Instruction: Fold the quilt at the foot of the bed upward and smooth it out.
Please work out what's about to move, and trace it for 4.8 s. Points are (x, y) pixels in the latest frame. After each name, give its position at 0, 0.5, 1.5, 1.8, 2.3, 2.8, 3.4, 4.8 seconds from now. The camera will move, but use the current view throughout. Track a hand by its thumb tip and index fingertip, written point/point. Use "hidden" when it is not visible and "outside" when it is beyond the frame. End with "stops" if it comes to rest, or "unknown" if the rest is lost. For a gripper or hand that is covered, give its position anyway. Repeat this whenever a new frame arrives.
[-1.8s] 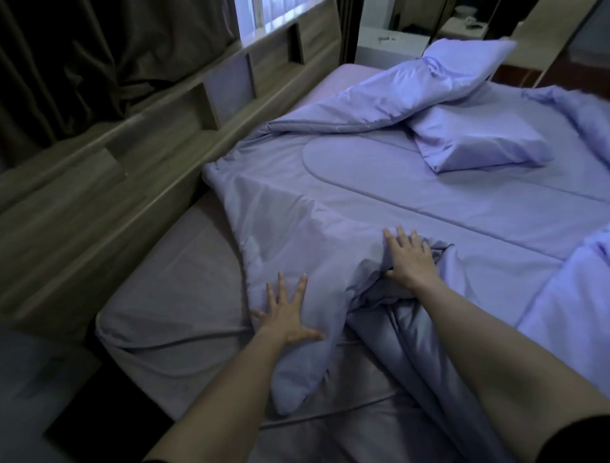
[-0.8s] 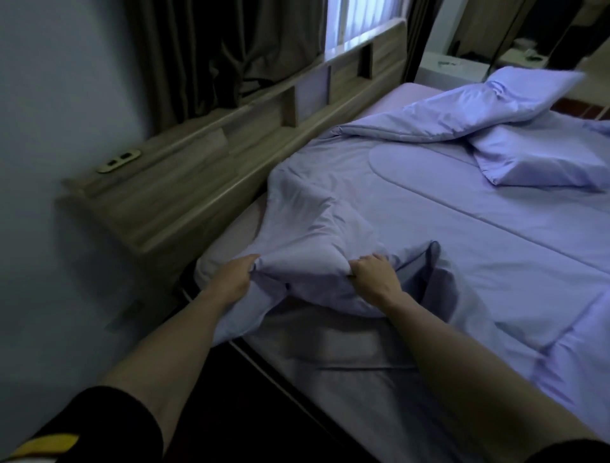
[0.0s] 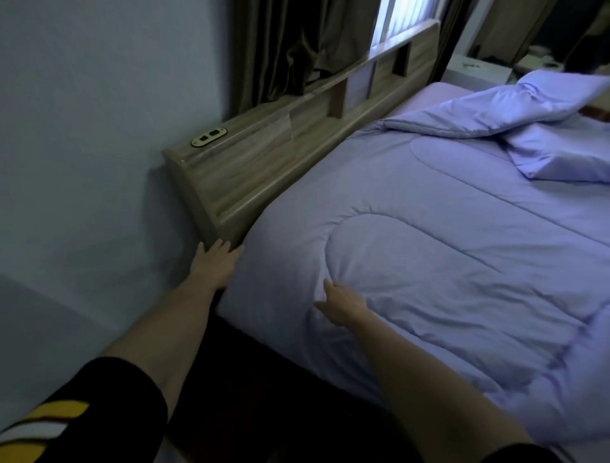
lavender quilt: (457, 234) (520, 224) (520, 224) (520, 224) (520, 224) outside outside outside
left hand: (234, 265)/(240, 243) (330, 259)/(328, 237) outside outside outside outside outside outside
right hand: (316, 300)/(327, 282) (393, 288)/(413, 265) outside outside outside outside outside outside

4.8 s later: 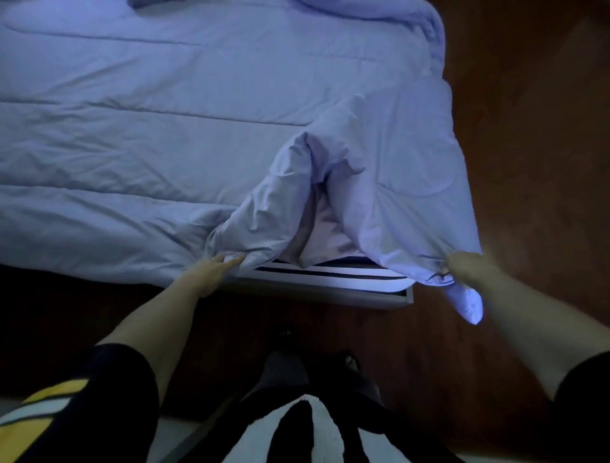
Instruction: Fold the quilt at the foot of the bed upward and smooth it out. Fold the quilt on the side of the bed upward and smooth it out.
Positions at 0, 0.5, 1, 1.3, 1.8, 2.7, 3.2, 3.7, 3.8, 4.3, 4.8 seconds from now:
lavender quilt: (219, 110) (251, 106) (236, 94) (236, 94) (236, 94) (236, 94) (236, 94) (236, 94) (236, 94) (236, 94) outside
right hand: (449, 272)/(452, 270) (492, 282)/(498, 277) (410, 252)/(411, 223) (418, 221)/(425, 198) (507, 141)/(523, 117) (599, 49)/outside outside outside outside outside outside

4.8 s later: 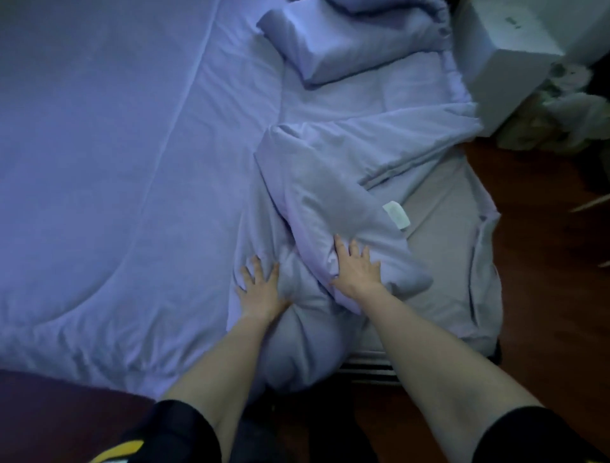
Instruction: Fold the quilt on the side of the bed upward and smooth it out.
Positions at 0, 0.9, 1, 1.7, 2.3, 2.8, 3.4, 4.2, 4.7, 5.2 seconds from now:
lavender quilt: (191, 162) (271, 311) (299, 347) outside outside (235, 155) stops
left hand: (294, 295)/(277, 262) (374, 418)/(368, 418) (396, 452)/(388, 449) outside outside outside outside outside/(604, 123) (550, 56)/(525, 39) (486, 3)/outside
right hand: (334, 275)/(339, 234) (513, 386)/(497, 364) (564, 425)/(546, 408) outside outside outside outside outside (599, 52)/(599, 32) outside

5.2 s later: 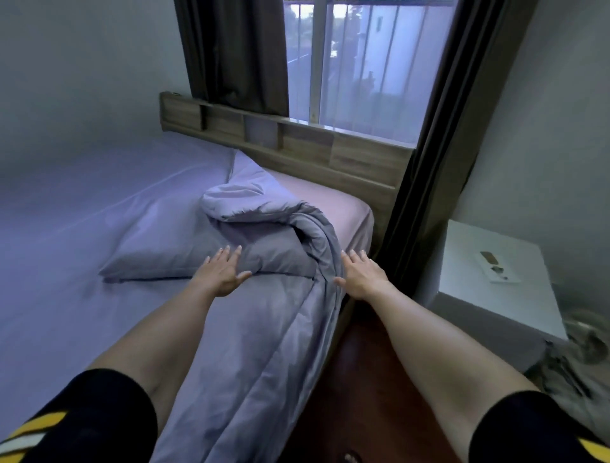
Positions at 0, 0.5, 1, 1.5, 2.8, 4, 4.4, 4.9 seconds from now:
lavender quilt: (95, 301) (95, 301) (140, 183) (216, 172) (316, 169) (313, 178) (310, 176) (323, 199)
left hand: (250, 268)/(237, 243) (247, 221)/(222, 194) (236, 202)/(227, 182) (299, 180)/(287, 150) (370, 213)/(361, 204) (347, 216)/(337, 205) (343, 217)/(332, 209) (345, 246)/(320, 227)
right hand: (334, 274)/(344, 246) (311, 216)/(309, 193) (285, 202)/(277, 194) (350, 172)/(344, 171) (407, 202)/(411, 196) (368, 200)/(371, 206) (374, 196)/(375, 199) (342, 221)/(350, 215)

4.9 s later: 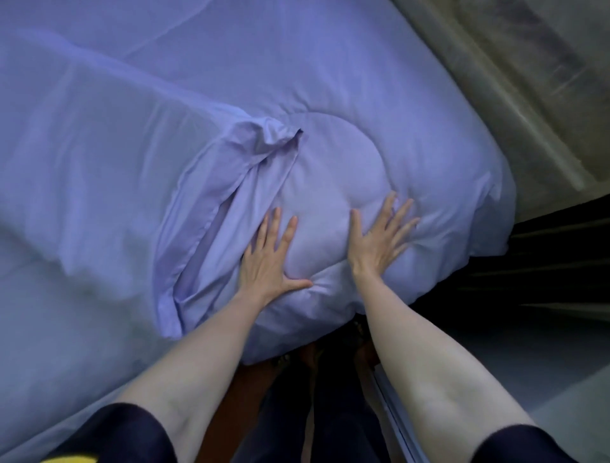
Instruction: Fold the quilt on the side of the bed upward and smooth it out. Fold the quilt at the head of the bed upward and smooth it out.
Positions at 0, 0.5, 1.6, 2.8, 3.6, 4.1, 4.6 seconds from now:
lavender quilt: (315, 162) (287, 201) (37, 184) (37, 184) (37, 184) outside outside
left hand: (311, 286)/(289, 218) (266, 323)/(254, 263) outside/(28, 446) outside outside outside outside
right hand: (354, 216)/(393, 202) (302, 258)/(326, 225) (139, 402)/(146, 362) outside outside outside outside

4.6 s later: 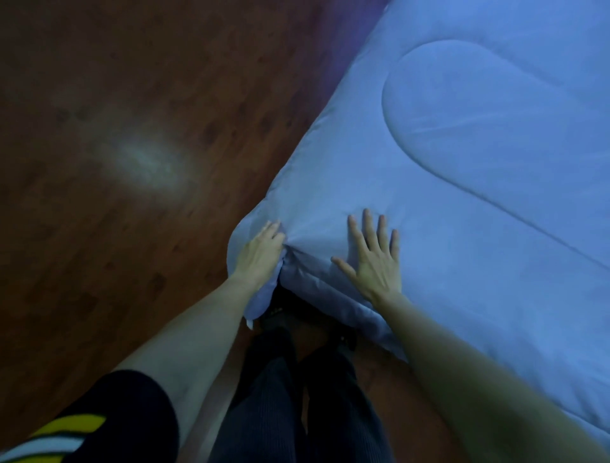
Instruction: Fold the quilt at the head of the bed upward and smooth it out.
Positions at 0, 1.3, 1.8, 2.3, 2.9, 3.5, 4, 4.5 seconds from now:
lavender quilt: (477, 186) (561, 126) stops
right hand: (336, 255)/(357, 216) (373, 220)/(395, 189) (324, 10)/outside outside outside outside outside outside

